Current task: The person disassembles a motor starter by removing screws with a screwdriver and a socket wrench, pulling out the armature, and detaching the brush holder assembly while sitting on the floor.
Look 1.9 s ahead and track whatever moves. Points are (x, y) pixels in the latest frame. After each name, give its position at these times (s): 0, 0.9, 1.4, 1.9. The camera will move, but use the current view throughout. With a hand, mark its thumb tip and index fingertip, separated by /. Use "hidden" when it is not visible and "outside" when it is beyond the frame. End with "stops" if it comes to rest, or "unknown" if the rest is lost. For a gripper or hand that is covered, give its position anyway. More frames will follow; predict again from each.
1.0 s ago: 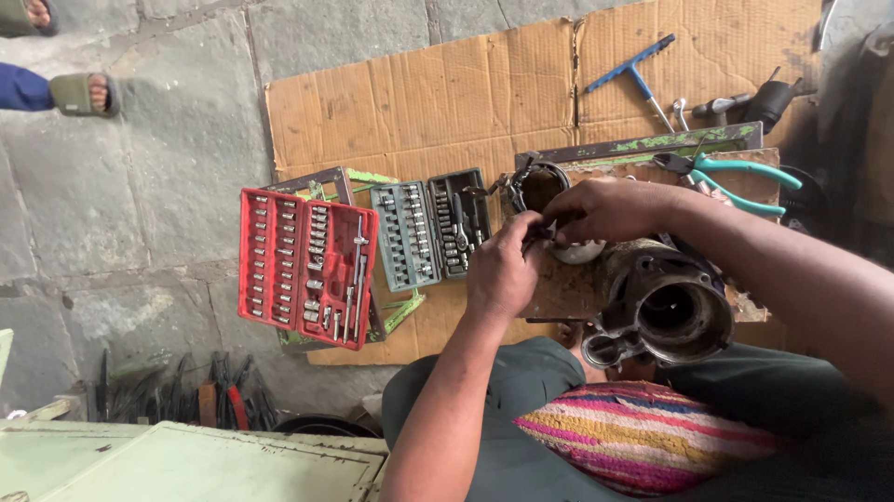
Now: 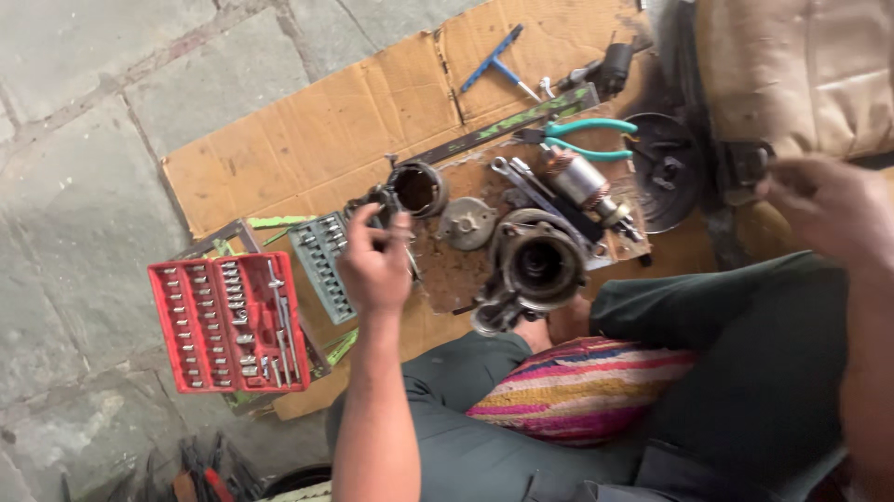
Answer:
left hand: (405, 218)/(375, 208) (388, 204)/(379, 202) (388, 213)/(386, 206) (390, 211)/(389, 209)
right hand: (745, 192)/(759, 167) (693, 197)/(698, 170) stops

